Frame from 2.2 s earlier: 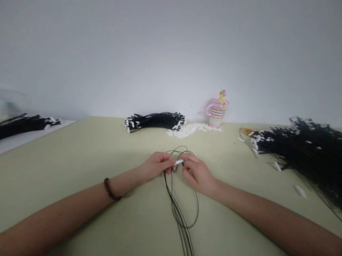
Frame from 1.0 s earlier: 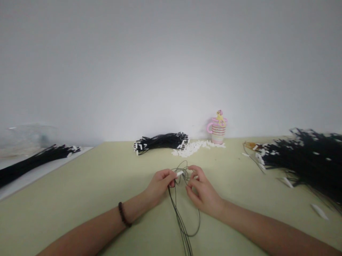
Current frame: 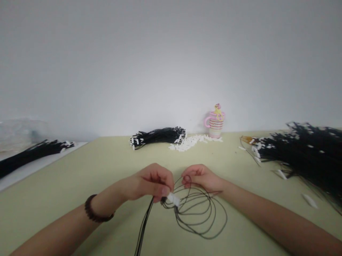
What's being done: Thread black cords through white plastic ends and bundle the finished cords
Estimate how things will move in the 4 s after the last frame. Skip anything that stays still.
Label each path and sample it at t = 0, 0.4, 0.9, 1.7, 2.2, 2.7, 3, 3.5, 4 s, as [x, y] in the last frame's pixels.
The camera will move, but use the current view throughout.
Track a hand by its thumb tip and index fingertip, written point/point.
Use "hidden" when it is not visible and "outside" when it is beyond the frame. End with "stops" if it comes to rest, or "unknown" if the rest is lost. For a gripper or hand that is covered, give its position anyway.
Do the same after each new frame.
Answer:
black cords with white plastic ends: [173, 201] [182, 200] [175, 168] [174, 169] [177, 174] stops
left hand: [170, 191]/[168, 196] [182, 197]/[177, 203] [174, 167]/[173, 174] [174, 167]/[173, 173] [177, 171]/[175, 178] stops
right hand: [188, 181]/[183, 178] [191, 173]/[187, 170] [182, 190]/[181, 187] [170, 186]/[176, 194] [181, 192]/[184, 195] [179, 192]/[179, 193] [176, 178]/[181, 192] [176, 184]/[181, 193] [177, 187]/[178, 192]

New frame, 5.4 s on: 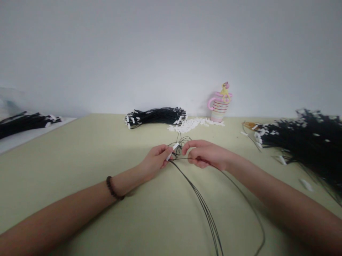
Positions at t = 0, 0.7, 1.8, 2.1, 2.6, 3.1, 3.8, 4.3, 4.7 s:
black cords with white plastic ends: [174, 150] [172, 149] [174, 153] [175, 153] [176, 153] [177, 155] [176, 152] [165, 153] [184, 174]
left hand: [175, 148]/[172, 155] [172, 147]/[171, 154] [174, 150]/[172, 158] [175, 150]/[173, 158] [175, 151]/[174, 158] [178, 155]/[176, 161] [175, 151]/[173, 157] [164, 151]/[163, 156] [182, 173]/[177, 178]
right hand: [193, 159]/[185, 157] [246, 93]/[242, 92] [181, 161]/[184, 170] [181, 161]/[181, 168] [182, 160]/[183, 164] [183, 162]/[183, 166] [181, 161]/[179, 164] [184, 167]/[178, 166] [193, 140]/[186, 139]

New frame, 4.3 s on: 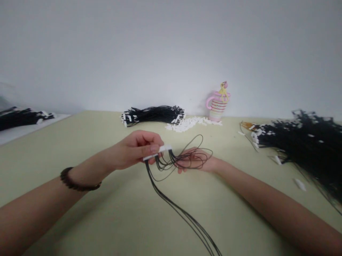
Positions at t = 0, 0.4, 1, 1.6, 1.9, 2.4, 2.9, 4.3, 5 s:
black cords with white plastic ends: [161, 151] [180, 174] [174, 153] [171, 150] [170, 150] [169, 149] [170, 150] [173, 151] [162, 137]
left hand: [160, 150]/[159, 155] [178, 172]/[173, 178] [172, 153]/[170, 157] [172, 148]/[170, 155] [172, 148]/[170, 153] [171, 147]/[171, 152] [171, 147]/[170, 154] [173, 151]/[170, 159] [163, 134]/[162, 139]
right hand: [181, 166]/[175, 165] [190, 139]/[184, 138] [170, 172]/[171, 174] [182, 162]/[176, 160] [210, 122]/[204, 121] [249, 88]/[234, 87] [177, 153]/[177, 155] [179, 159]/[180, 164] [174, 160]/[172, 159]

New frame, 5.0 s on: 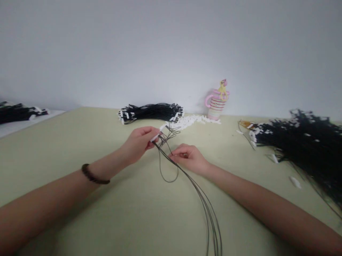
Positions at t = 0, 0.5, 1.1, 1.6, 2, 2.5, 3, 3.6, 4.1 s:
black cords with white plastic ends: [160, 135] [176, 179] [173, 152] [173, 152] [172, 151] [170, 150] stops
left hand: [161, 132]/[160, 137] [170, 177]/[167, 181] [173, 152]/[170, 158] [173, 151]/[170, 157] [173, 151]/[170, 157] [171, 148]/[168, 154] stops
right hand: [172, 158]/[170, 157] [185, 146]/[176, 147] [170, 166]/[174, 172] [171, 168]/[171, 171] [170, 166]/[172, 171] [169, 171]/[171, 171] [181, 174]/[182, 174] [183, 165]/[183, 166] [172, 185]/[172, 183]

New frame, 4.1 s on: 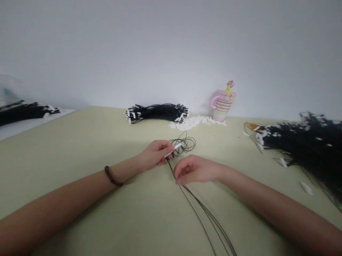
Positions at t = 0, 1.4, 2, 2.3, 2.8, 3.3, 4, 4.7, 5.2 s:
right hand: [178, 184]/[178, 182] [172, 162]/[175, 169] [172, 165]/[176, 170] [176, 167]/[173, 169] [174, 168]/[174, 165] [197, 158]/[194, 164] [253, 89]/[238, 89] [183, 161]/[184, 167] [184, 159]/[184, 165]

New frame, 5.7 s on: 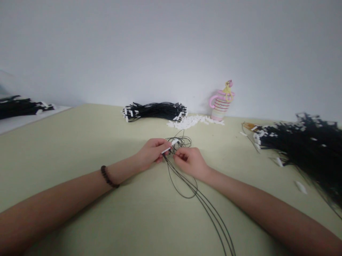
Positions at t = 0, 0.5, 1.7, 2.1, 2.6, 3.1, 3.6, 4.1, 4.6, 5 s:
black cords with white plastic ends: [172, 146] [172, 147] [175, 150] [170, 143] [161, 131] [167, 146] [184, 179] [174, 149] [173, 148] [171, 146]
left hand: [173, 144]/[170, 150] [173, 144]/[171, 151] [175, 150]/[173, 156] [171, 140]/[168, 146] [161, 129]/[158, 135] [165, 143]/[161, 148] [182, 177]/[175, 182] [175, 148]/[171, 154] [174, 147]/[172, 153] [172, 144]/[171, 149]
right hand: [177, 158]/[178, 163] [179, 159]/[181, 164] [178, 157]/[181, 163] [176, 155]/[175, 158] [187, 159]/[191, 170] [189, 151]/[184, 151] [192, 133]/[179, 136] [170, 170]/[173, 170] [176, 166]/[171, 167] [226, 120]/[215, 125]

